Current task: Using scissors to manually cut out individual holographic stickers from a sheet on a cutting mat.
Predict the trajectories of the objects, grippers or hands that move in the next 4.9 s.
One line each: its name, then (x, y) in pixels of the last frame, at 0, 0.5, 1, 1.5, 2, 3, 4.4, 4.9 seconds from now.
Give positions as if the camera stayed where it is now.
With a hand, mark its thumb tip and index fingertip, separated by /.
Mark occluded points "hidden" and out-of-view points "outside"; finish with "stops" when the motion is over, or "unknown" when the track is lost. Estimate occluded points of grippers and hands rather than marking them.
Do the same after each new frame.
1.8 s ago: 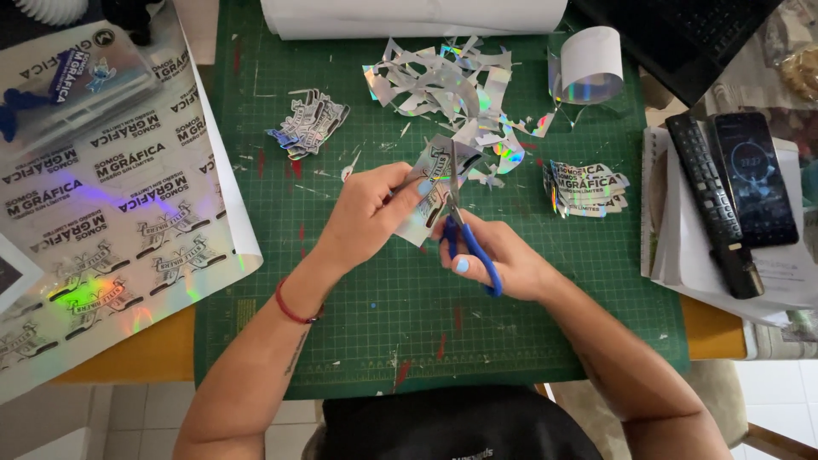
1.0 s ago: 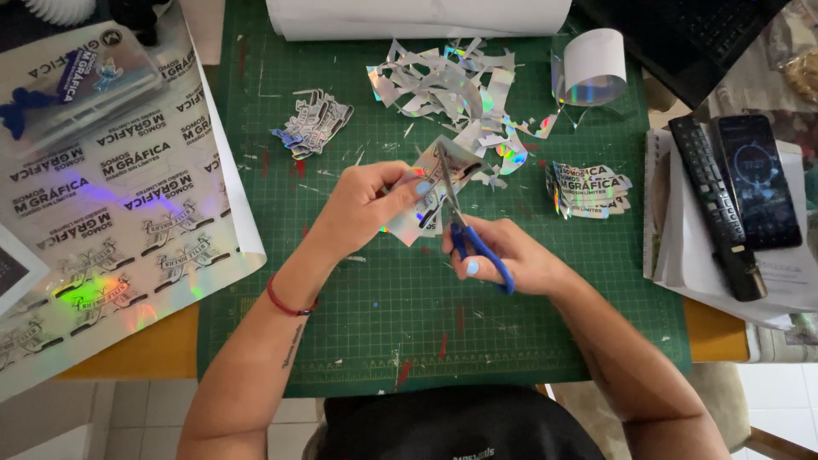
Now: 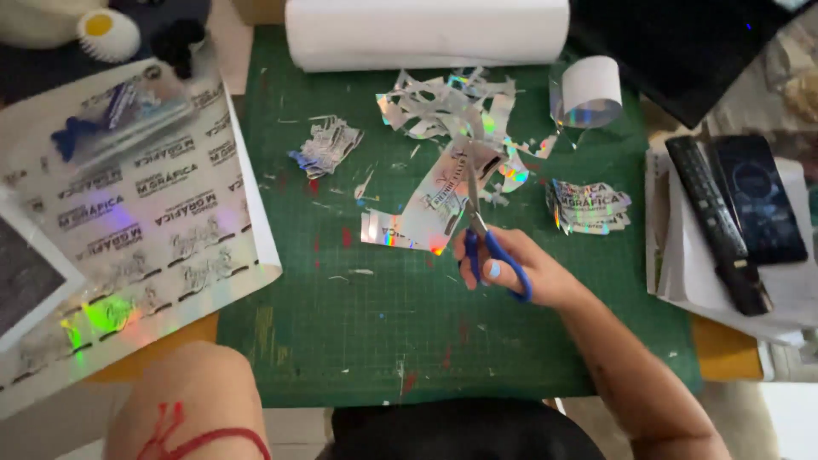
blue-handled scissors: (478, 227) (479, 224) (476, 228) (485, 222) (493, 216) (475, 228) stops
holographic sticker piece with ornate logo: (446, 194) (447, 191) (448, 193) (459, 187) (474, 164) (461, 178) stops
left hand: (356, 229)/(334, 173) (319, 244)/(299, 208) (332, 261)/(276, 185) (400, 294)/(312, 164) (465, 194)/(458, 173) (444, 194)/(416, 221) (445, 193)/(441, 215) (441, 187)/(428, 222)
right hand: (482, 266)/(455, 258) (480, 267)/(454, 256) (480, 266)/(455, 255) (488, 262)/(459, 253) (485, 259)/(459, 239) (471, 269)/(453, 253) (463, 273)/(449, 260) (465, 269)/(455, 259)

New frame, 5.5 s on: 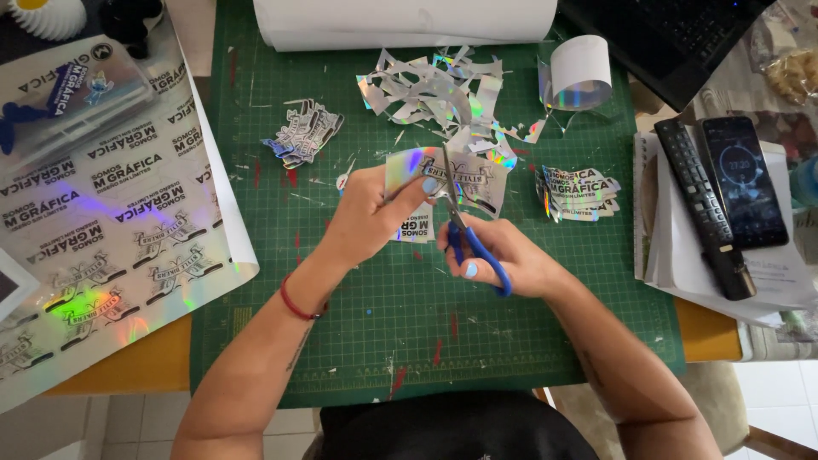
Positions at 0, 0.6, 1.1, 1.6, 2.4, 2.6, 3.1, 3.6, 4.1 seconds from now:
left hand: (434, 184)/(420, 221) (430, 185)/(430, 208) (431, 183)/(426, 213) (434, 184)/(427, 213) (430, 184)/(418, 211) (432, 184)/(418, 212) (432, 191)/(423, 206) (421, 175)/(419, 189) (425, 177)/(406, 207)
right hand: (456, 271)/(443, 257) (457, 268)/(442, 255) (458, 272)/(450, 259) (458, 272)/(451, 259) (460, 263)/(457, 255) (466, 261)/(458, 253) (463, 260)/(459, 249) (460, 266)/(457, 257) (460, 274)/(443, 258)

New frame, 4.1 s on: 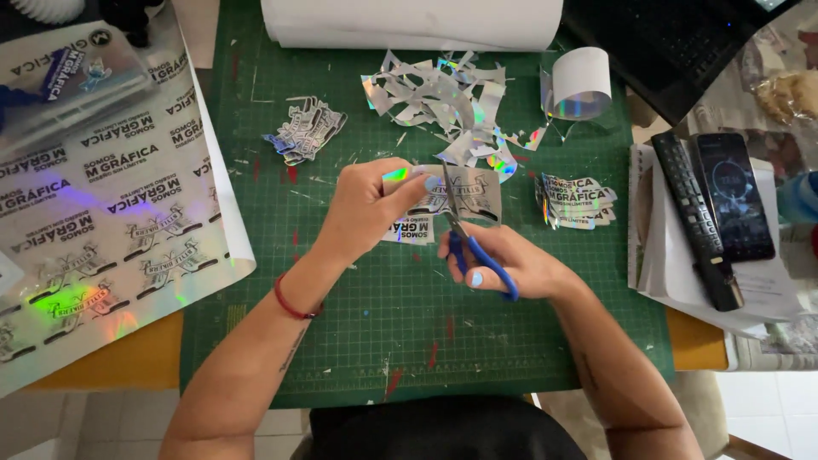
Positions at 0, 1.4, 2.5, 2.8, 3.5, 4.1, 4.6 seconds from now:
blue-handled scissors: (459, 231) (469, 220) (474, 221) (473, 232) (485, 233) (484, 234) (478, 227)
holographic sticker piece with ornate logo: (446, 192) (456, 181) (451, 191) (442, 209) (456, 213) stops
left hand: (431, 182)/(410, 211) (436, 191)/(428, 216) (435, 202)/(425, 221) (434, 194)/(424, 216) (454, 204)/(439, 232) (452, 207)/(444, 231) (445, 210)/(433, 230)
right hand: (462, 281)/(444, 264) (481, 272)/(438, 248) (474, 273)/(461, 259) (476, 281)/(473, 266) (479, 274)/(461, 266) (473, 278)/(466, 264) (473, 272)/(458, 259)

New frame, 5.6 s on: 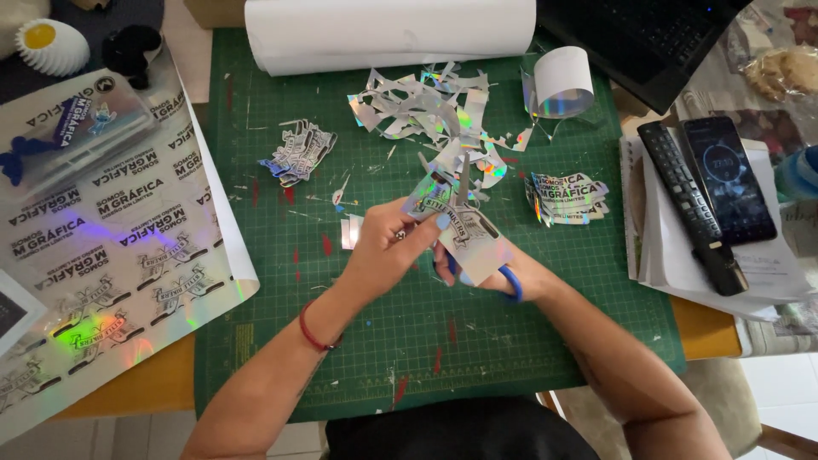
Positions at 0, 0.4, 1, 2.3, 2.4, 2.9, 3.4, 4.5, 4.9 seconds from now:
holographic sticker piece with ornate logo: (458, 225) (461, 222) (461, 223) (461, 230) (458, 222) (468, 203) (468, 213) stops
left hand: (445, 218)/(442, 245) (452, 218)/(446, 251) (438, 216)/(441, 244) (419, 195)/(423, 201) (425, 200)/(424, 211) (436, 212)/(439, 228) (438, 209)/(441, 230) (436, 206)/(440, 225) (434, 205)/(436, 221)
right hand: (462, 278)/(435, 265) (447, 278)/(428, 265) (439, 269)/(431, 259) (461, 266)/(466, 266) (460, 267)/(467, 268) (461, 271)/(456, 274) (446, 273)/(443, 287) (437, 264)/(444, 283) (440, 264)/(443, 277)

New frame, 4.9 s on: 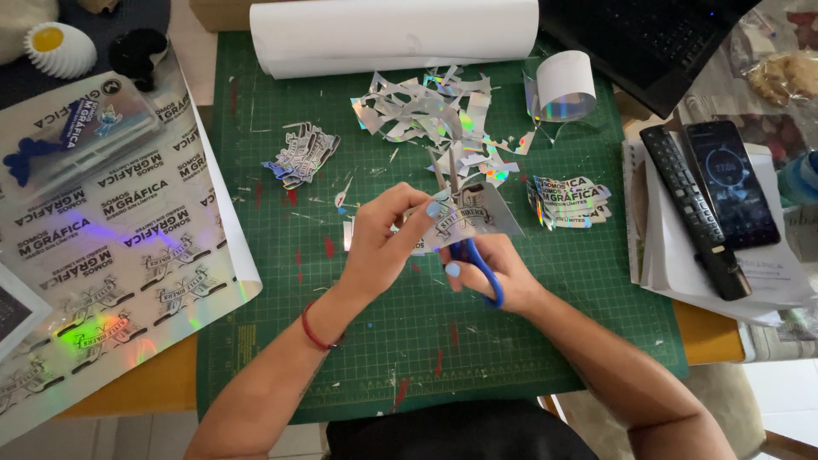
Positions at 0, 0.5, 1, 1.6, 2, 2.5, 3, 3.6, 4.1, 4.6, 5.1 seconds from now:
holographic sticker piece with ornate logo: (464, 216) (459, 219) (465, 216) (461, 227) (463, 229) (462, 229) (463, 229) (456, 226) (437, 228) (430, 231) (420, 230)
left hand: (436, 206)/(438, 222) (431, 199)/(425, 209) (435, 209)/(434, 213) (438, 207)/(433, 242) (437, 207)/(435, 240) (437, 208)/(438, 239) (438, 209)/(440, 238) (429, 208)/(418, 234) (423, 198)/(409, 230) stops
right hand: (442, 266)/(444, 278) (443, 264)/(439, 270) (443, 257)/(436, 260) (439, 267)/(428, 265) (437, 265)/(430, 275) (437, 262)/(430, 270) (437, 260)/(430, 266) (438, 261)/(436, 268) (445, 275)/(453, 279) (441, 277)/(439, 270) (442, 278)/(448, 278)

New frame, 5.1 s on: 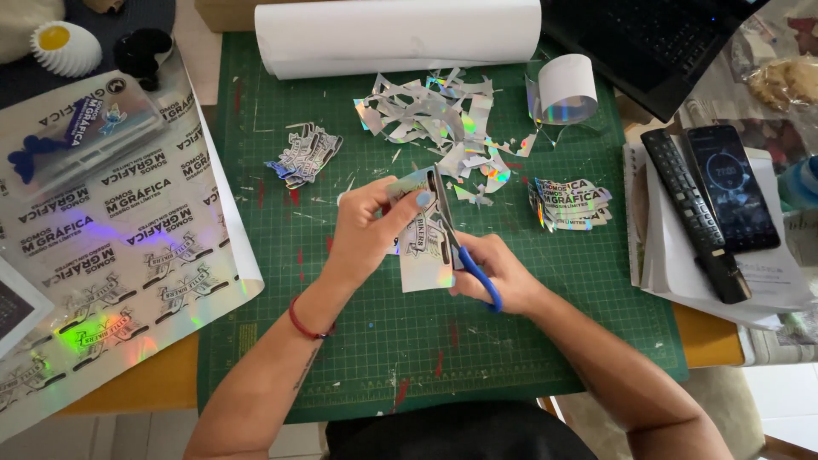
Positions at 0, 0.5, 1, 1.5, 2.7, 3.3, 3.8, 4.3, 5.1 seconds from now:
holographic sticker piece with ornate logo: (422, 231) (414, 230) (432, 238) (436, 238) (448, 239) (435, 237) (436, 241) (438, 241) (431, 240)

